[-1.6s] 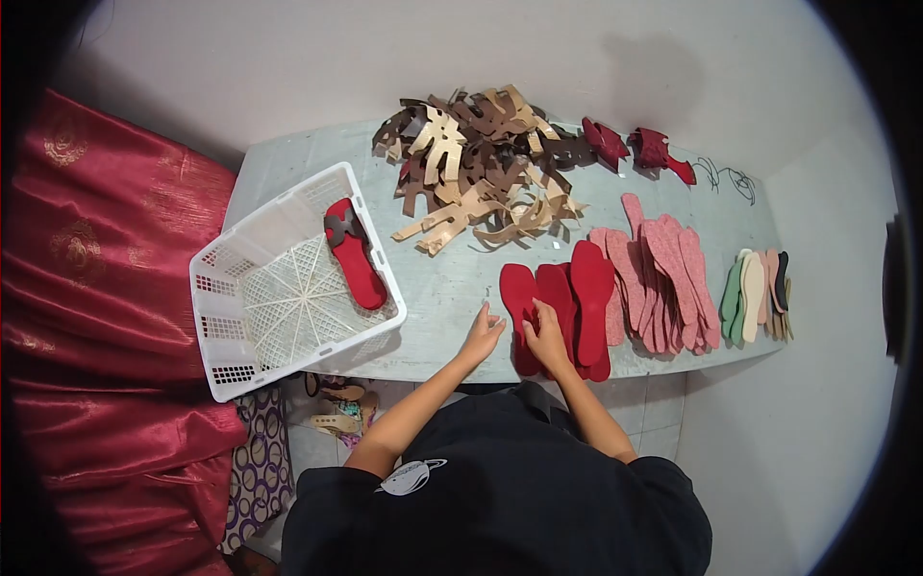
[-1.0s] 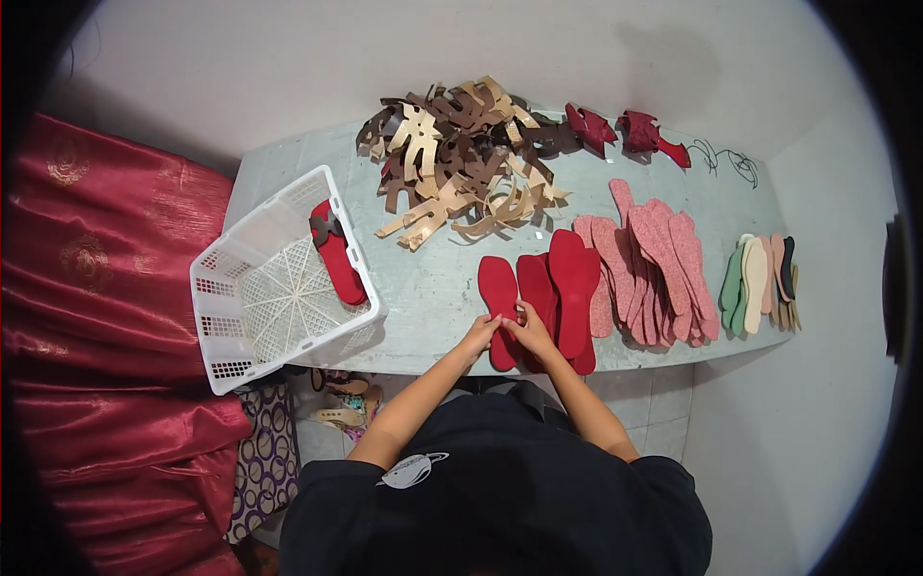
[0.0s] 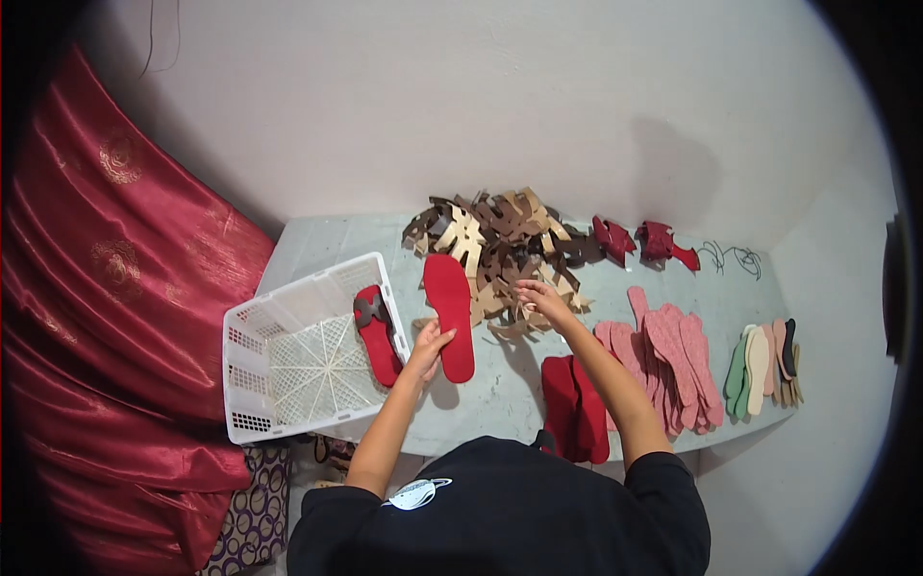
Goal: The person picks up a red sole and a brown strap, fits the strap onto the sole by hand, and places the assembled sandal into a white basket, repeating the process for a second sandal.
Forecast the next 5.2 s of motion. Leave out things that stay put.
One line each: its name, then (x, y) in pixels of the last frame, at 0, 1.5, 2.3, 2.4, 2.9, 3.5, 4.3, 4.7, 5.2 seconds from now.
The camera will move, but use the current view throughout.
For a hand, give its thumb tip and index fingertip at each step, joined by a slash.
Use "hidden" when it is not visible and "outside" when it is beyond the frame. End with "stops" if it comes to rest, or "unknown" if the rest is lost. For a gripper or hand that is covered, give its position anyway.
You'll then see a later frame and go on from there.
red sole: (453, 317) (451, 320) (456, 325) (457, 325) (461, 327) (466, 331) (463, 347) (468, 354) (467, 355)
dark brown H-shaped strap: hidden hidden (530, 301) (524, 300) (528, 300) (463, 293) (465, 316) (468, 323) (466, 325)
left hand: (453, 331)/(453, 318) (448, 332)/(451, 317) (455, 334)/(457, 323) (456, 334)/(457, 323) (458, 337)/(460, 325) (462, 342)/(462, 328) (453, 337)/(461, 333) stops
right hand: (521, 289)/(516, 283) (564, 278)/(544, 280) (539, 282)/(526, 273) (530, 279)/(518, 267) (533, 281)/(525, 273) (518, 292)/(502, 272) (476, 362)/(478, 330) (479, 370)/(481, 339) (480, 371)/(481, 342)

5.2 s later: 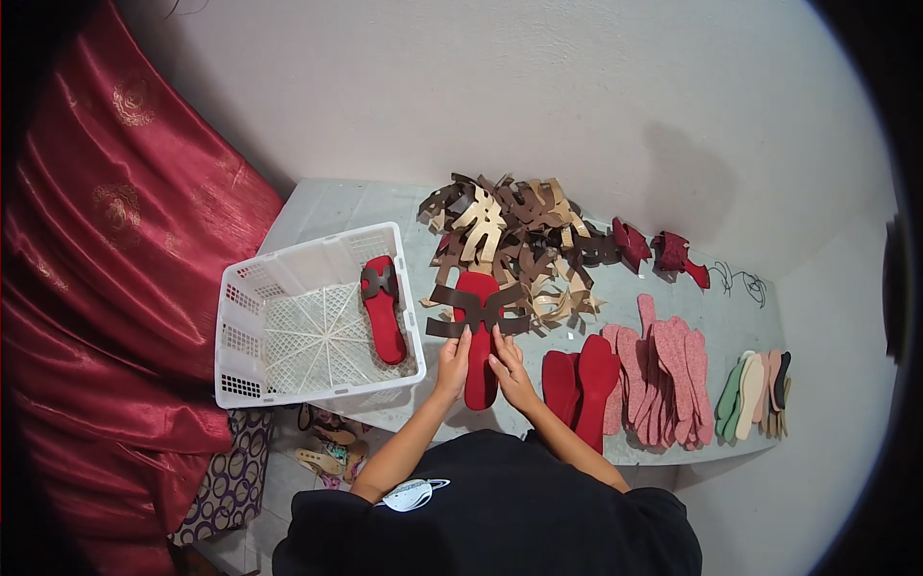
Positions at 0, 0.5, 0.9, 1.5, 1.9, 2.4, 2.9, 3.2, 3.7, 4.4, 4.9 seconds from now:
red sole: (479, 341) (480, 352) (481, 354) (478, 358) (474, 367) (466, 391) stops
dark brown H-shaped strap: (482, 310) (480, 321) (479, 322) (471, 323) (484, 347) (484, 381) stops
left hand: (465, 331)/(476, 325) (478, 333)/(480, 328) (475, 332)/(479, 328) (466, 332)/(471, 328) (477, 372)/(487, 345) (481, 391)/(488, 376) (482, 391)/(489, 377) (482, 391)/(488, 376) (480, 390)/(489, 375) (486, 391)/(501, 377) (486, 391)/(501, 376)
right hand: (491, 360)/(495, 330) (489, 369)/(490, 339) (488, 373)/(489, 342) (496, 371)/(504, 339) (526, 367)/(523, 353) (522, 409)/(516, 386) (515, 400)/(511, 393) (507, 392)/(507, 384) (501, 392)/(517, 368) (506, 392)/(515, 380) (511, 394)/(507, 385)

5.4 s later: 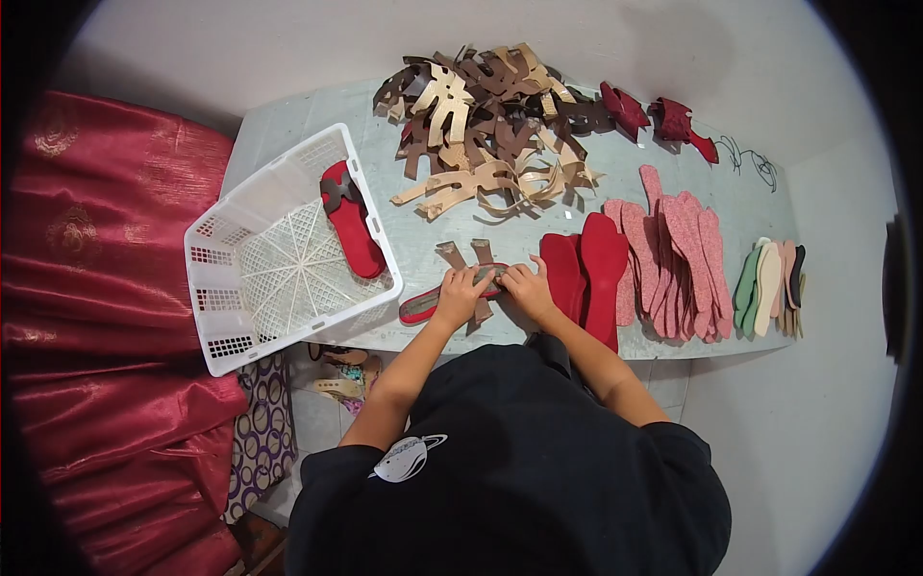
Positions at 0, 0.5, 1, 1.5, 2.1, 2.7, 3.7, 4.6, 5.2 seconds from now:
left hand: (480, 289)/(493, 271) (463, 302)/(486, 272) (483, 250)/(475, 236) (484, 246)/(475, 241) (483, 246)/(475, 242) (490, 266)/(486, 263) (486, 284)/(487, 261) (493, 350)/(473, 298) (498, 322)/(467, 280)

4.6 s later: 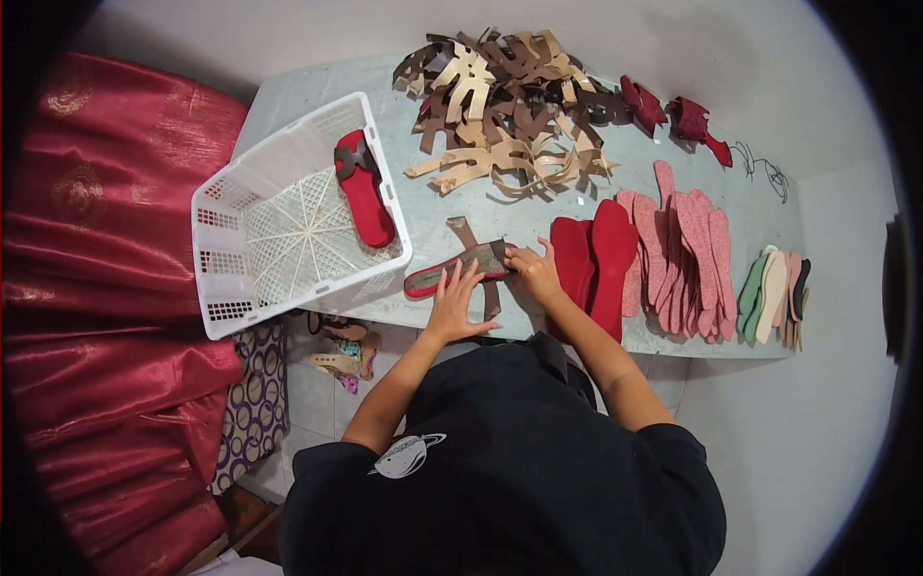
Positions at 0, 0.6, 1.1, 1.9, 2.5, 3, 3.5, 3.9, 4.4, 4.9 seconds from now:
left hand: (497, 328)/(481, 274) (504, 301)/(476, 255) (490, 283)/(483, 254) (487, 274)/(476, 269) (491, 274)/(471, 239) (489, 277)/(489, 257) (488, 277)/(489, 263) (490, 280)/(488, 264) (490, 279)/(484, 262) (490, 279)/(487, 251)

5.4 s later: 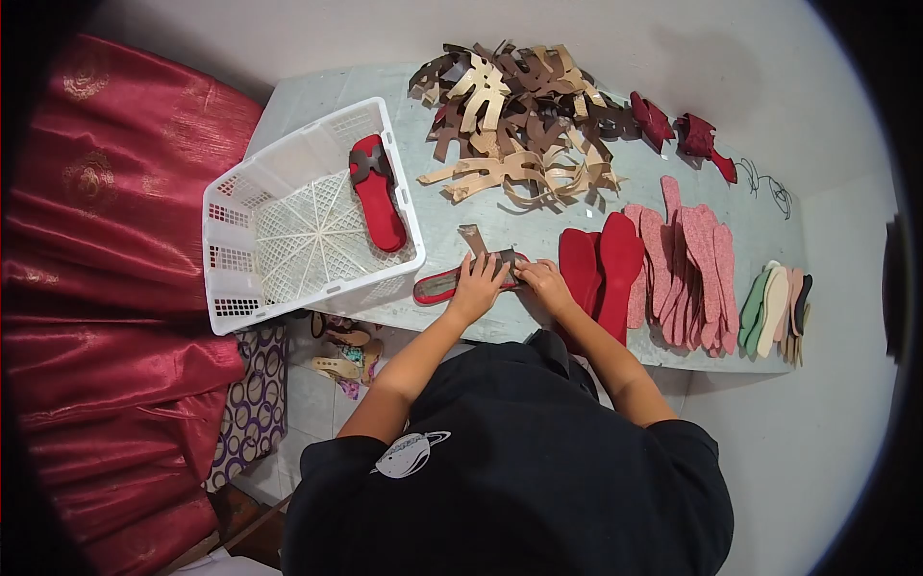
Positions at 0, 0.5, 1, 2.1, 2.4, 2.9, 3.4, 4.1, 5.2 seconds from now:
left hand: (500, 290)/(507, 262) (498, 289)/(506, 268) (498, 294)/(501, 263) (490, 274)/(491, 257) (490, 273)/(465, 229) (491, 275)/(472, 231) (487, 273)/(490, 249) (482, 278)/(490, 261) (496, 303)/(495, 263)
right hand: (524, 282)/(517, 272) (521, 287)/(516, 274) (520, 286)/(515, 269) (519, 291)/(498, 283) stops

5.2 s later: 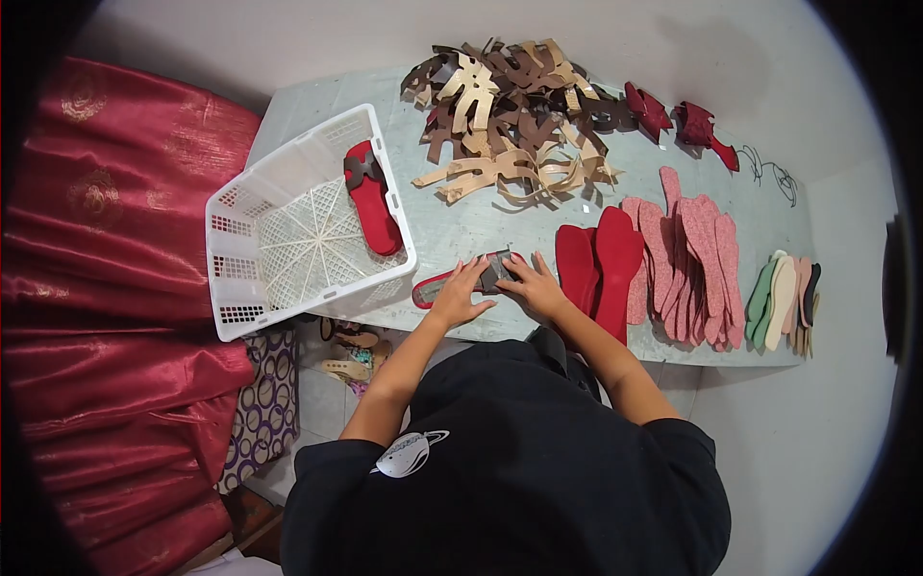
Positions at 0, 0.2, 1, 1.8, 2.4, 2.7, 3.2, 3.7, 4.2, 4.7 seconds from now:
red sole: (469, 279) (470, 280) (469, 280) (467, 278) (460, 268) (474, 262) (475, 273) (459, 287) (421, 282) (334, 199)
dark brown H-shaped strap: (490, 271) (492, 270) (492, 271) (492, 270) (484, 260) (492, 251) (492, 254) (481, 260) (430, 244) (314, 162)
left hand: (492, 303)/(489, 263) (492, 299)/(488, 263) (488, 297)/(489, 272) (486, 291)/(487, 268) (487, 269)/(479, 254) (494, 257)/(482, 249) (492, 264)/(487, 251) (482, 267)/(484, 230) (430, 251)/(416, 207) (311, 169)/(284, 152)
right hand: (512, 292)/(499, 283) (512, 293)/(499, 283) (517, 286)/(507, 271) (514, 288)/(504, 269) (508, 267)/(502, 252) (507, 257)/(507, 236) (506, 261)/(502, 228) (495, 262)/(487, 227) (448, 239)/(441, 195) (411, 233)/(401, 196)

